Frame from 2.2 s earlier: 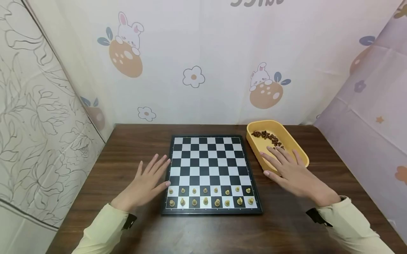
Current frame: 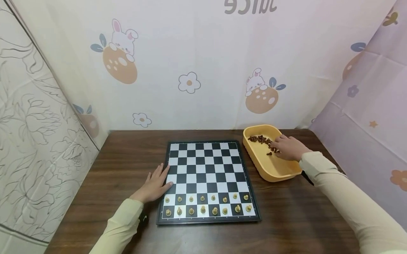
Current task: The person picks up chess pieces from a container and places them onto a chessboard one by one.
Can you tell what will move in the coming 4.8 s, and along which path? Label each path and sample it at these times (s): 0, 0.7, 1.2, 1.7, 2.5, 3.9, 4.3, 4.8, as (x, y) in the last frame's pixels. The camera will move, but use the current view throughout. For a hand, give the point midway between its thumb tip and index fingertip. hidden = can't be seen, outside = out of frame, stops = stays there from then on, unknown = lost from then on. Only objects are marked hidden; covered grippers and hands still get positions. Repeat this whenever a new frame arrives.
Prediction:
dark brown chess pawn: (270, 154) (270, 154) hidden hidden (270, 153) (261, 143) (251, 142) (237, 142)
right hand: (280, 152) (274, 154) (273, 153) (273, 153) (277, 152) (267, 144) (257, 143) (243, 143)

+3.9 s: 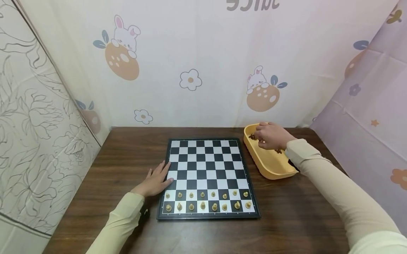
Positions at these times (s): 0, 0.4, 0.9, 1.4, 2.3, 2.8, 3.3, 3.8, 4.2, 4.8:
dark brown chess pawn: (262, 141) (252, 140) (238, 140) (231, 142) (226, 147) (226, 151) stops
right hand: (267, 142) (257, 141) (244, 141) (237, 144) (232, 150) (235, 145) (252, 136) (266, 136) (273, 139) (282, 143)

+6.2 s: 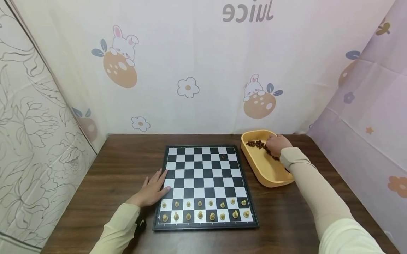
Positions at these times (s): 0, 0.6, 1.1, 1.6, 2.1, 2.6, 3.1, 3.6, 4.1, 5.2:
dark brown chess pawn: hidden hidden hidden (257, 141) (241, 144) (233, 151) (233, 156) stops
right hand: (278, 149) (281, 148) (277, 146) (266, 142) (249, 144) (241, 151) (240, 154) (239, 155) (248, 149) (267, 143)

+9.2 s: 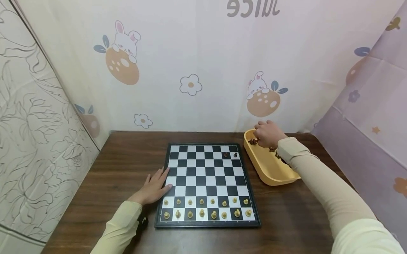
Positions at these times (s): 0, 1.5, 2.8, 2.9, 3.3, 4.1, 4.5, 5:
tall dark brown chess piece: (258, 140) (237, 142) (218, 147) stops
right hand: (268, 139) (244, 141) (225, 148) (225, 148) (224, 148) (229, 143) (245, 138) (257, 137)

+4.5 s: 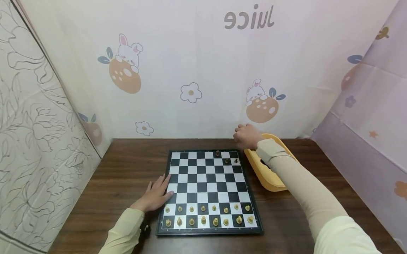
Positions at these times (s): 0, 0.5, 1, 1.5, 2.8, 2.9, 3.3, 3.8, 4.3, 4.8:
right hand: (245, 143) (256, 142) (269, 145) (274, 150) (272, 151) (272, 151) (269, 150) (269, 149) (268, 150) (271, 149)

